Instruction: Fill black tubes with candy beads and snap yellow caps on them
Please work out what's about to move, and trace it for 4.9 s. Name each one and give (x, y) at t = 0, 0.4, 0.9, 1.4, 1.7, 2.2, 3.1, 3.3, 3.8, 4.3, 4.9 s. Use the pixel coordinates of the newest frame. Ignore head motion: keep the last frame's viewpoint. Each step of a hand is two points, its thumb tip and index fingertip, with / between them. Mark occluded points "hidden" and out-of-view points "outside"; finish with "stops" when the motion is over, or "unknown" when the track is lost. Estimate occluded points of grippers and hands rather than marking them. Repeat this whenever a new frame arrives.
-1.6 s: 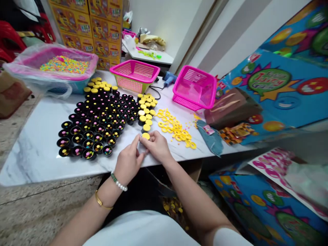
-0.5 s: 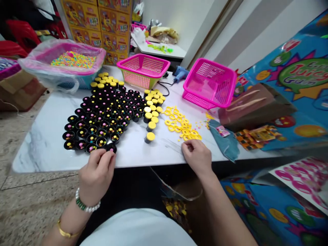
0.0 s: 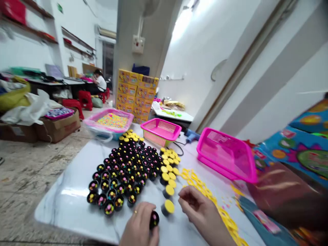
black candy tube: (153, 219) (148, 216) (158, 227) (157, 225) (156, 225) (158, 225) (162, 232) (161, 232) (160, 232) (158, 232) (158, 230)
yellow flip cap: hidden hidden hidden hidden hidden (210, 207) (183, 245) (164, 228) (169, 227) (158, 228) (157, 226)
left hand: (148, 225)/(156, 210) (150, 224)/(152, 212) (160, 232)/(160, 217) (159, 233)/(158, 217) (159, 233)/(158, 217) (159, 234)/(158, 217) (162, 238)/(162, 225) (161, 238)/(161, 231) (160, 237)/(159, 228) (158, 235)/(158, 228) (158, 235)/(157, 232)
right hand: (179, 199)/(179, 201) (141, 118)/(143, 116) (228, 225)/(225, 224) (216, 230)/(214, 234) (230, 202)/(226, 199) (209, 208)/(204, 205) (185, 235)/(184, 230) (166, 226)/(166, 227) (174, 228)/(178, 231) (162, 226)/(161, 222) (161, 222)/(164, 226)

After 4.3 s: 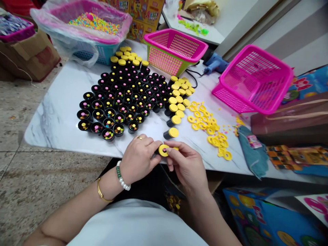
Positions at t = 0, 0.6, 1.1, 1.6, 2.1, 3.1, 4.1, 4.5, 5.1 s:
black candy tube: (161, 151) (161, 150) (164, 153) (162, 150) (160, 150) (163, 128) (169, 117) stops
yellow flip cap: (164, 150) (164, 149) (166, 153) (165, 149) (162, 148) (164, 125) (171, 114) stops
black candy tube: (133, 126) (133, 126) (133, 126) (133, 126) (133, 126) (133, 126) (133, 126) (131, 124) (165, 140)
yellow flip cap: hidden hidden hidden hidden hidden hidden (182, 147) (167, 165) (180, 142)
left hand: (161, 152)/(161, 148) (161, 153)/(159, 151) (168, 144)/(167, 161) (169, 155)/(167, 145) (164, 154)/(162, 150) (160, 132)/(159, 125) (144, 151)/(148, 142) (134, 132)/(136, 127) (163, 146)/(165, 141)
right hand: (166, 148)/(165, 144) (165, 145)/(168, 147) (167, 144)/(168, 146) (181, 147)/(173, 143) (162, 146)/(170, 149) (170, 140)/(179, 130) (175, 161)/(180, 148) (171, 166)/(166, 166) (181, 143)/(178, 137)

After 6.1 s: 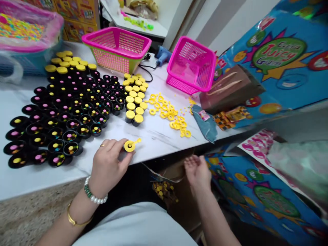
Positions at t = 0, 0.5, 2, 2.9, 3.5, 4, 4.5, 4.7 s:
black candy tube: (128, 148) (127, 147) (127, 152) (128, 150) (150, 104) (146, 86) stops
yellow flip cap: (130, 146) (129, 146) (128, 150) (130, 148) (155, 99) (147, 83) stops
yellow flip cap: hidden hidden hidden hidden hidden hidden (151, 111) (149, 118)
left hand: (129, 149)/(128, 142) (130, 150)/(128, 145) (127, 143)/(132, 159) (132, 151)/(134, 148) (130, 153)/(128, 136) (120, 160)/(122, 154) (65, 168)/(58, 162) (65, 166)/(53, 160)
right hand: (195, 147)/(190, 152) (138, 146)/(136, 139) (123, 143)/(131, 137) (125, 145)/(131, 140) (148, 106)/(151, 101) (150, 95)/(154, 86) (152, 117)/(152, 110) (151, 123)/(150, 118)

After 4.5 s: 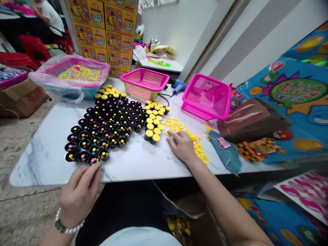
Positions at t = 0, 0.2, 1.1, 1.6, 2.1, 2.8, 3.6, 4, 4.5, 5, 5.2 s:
black candy tube: (94, 161) (92, 163) (133, 166) (135, 164) (137, 164) (140, 166) (140, 165) (145, 155) stops
yellow flip cap: (169, 133) (166, 139) (146, 162) (137, 162) (140, 162) (142, 163) (141, 163) (146, 153) stops
black candy tube: (104, 154) (104, 154) (104, 154) (104, 154) (104, 154) (104, 154) (104, 154) (104, 154) (122, 159) (134, 171) (134, 171)
yellow flip cap: hidden hidden hidden hidden hidden hidden hidden hidden (198, 153) (144, 176) (143, 175)
left hand: (97, 169)/(97, 162) (98, 166)/(94, 159) (132, 173)/(136, 170) (132, 169)/(133, 163) (139, 165)/(140, 155) (143, 169)/(144, 158) (138, 171)/(140, 159) (121, 166)/(108, 154) (125, 164)/(121, 155) (133, 175)/(134, 167) (134, 175)/(134, 169)
right hand: (169, 138)/(169, 132) (168, 144)/(167, 140) (145, 166)/(144, 156) (137, 165)/(133, 157) (141, 167)/(139, 159) (141, 163)/(146, 160) (135, 163)/(141, 160) (150, 147)/(153, 152) (193, 147)/(194, 147) (144, 171)/(141, 169) (143, 170)/(142, 167)

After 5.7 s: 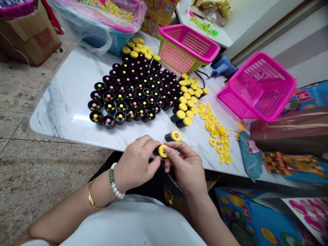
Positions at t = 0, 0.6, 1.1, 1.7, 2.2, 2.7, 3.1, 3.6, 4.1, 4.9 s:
black candy tube: (172, 137) (172, 137) (172, 137) (172, 137) (172, 137) (172, 137) (173, 132) (175, 140) (176, 145) (196, 133)
yellow flip cap: (176, 136) (176, 136) (176, 136) (176, 136) (176, 136) (176, 136) (176, 131) (178, 138) (178, 144) (199, 130)
black candy tube: (159, 151) (162, 152) (160, 153) (163, 155) (161, 151) (155, 141) (167, 149) (171, 144) (173, 151) (178, 127)
yellow flip cap: (163, 150) (163, 151) (162, 151) (164, 152) (163, 149) (157, 139) (169, 147) (173, 144) (174, 150) hidden
left hand: (162, 155)/(163, 150) (168, 158)/(168, 146) (167, 157)/(168, 159) (161, 144)/(165, 156) (161, 148)/(165, 153) (154, 147)/(159, 139) (178, 151)/(172, 120) (178, 142)/(174, 120) (179, 147)/(175, 141) (193, 125)/(177, 128)
right hand: (165, 148)/(166, 146) (168, 147)/(168, 152) (165, 151)/(168, 153) (175, 158)/(169, 151) (163, 149)/(169, 154) (185, 145)/(181, 137) (187, 132)/(179, 127) (180, 139)/(176, 133) (178, 139)/(177, 139) (194, 134)/(197, 130)

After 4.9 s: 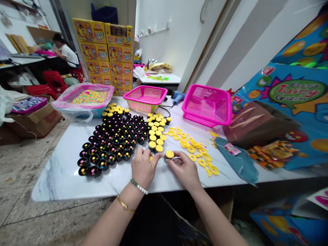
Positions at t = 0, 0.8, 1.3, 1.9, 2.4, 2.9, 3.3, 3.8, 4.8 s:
black candy tube: (169, 157) (167, 150) stops
black candy tube: (93, 172) (93, 172) (93, 172) (95, 173) (118, 180) (125, 179) (123, 180) (125, 183) (124, 179)
yellow flip cap: hidden hidden (171, 133) (163, 168) (136, 179) (125, 178) (124, 178) (126, 180) (125, 177)
left hand: (160, 153)/(152, 158) (159, 160)/(153, 143) (133, 189)/(134, 179) (99, 175)/(93, 168) (123, 184)/(120, 174) (127, 184)/(122, 169) (124, 185)/(126, 172) (126, 179)/(131, 173) (129, 184)/(130, 180)
right hand: (166, 159)/(169, 155) (174, 149)/(169, 137) (170, 135)/(170, 135) (165, 169)/(164, 162) (134, 177)/(134, 175) (122, 175)/(131, 175) (122, 175)/(132, 175) (123, 177)/(129, 173) (119, 181)/(127, 174)

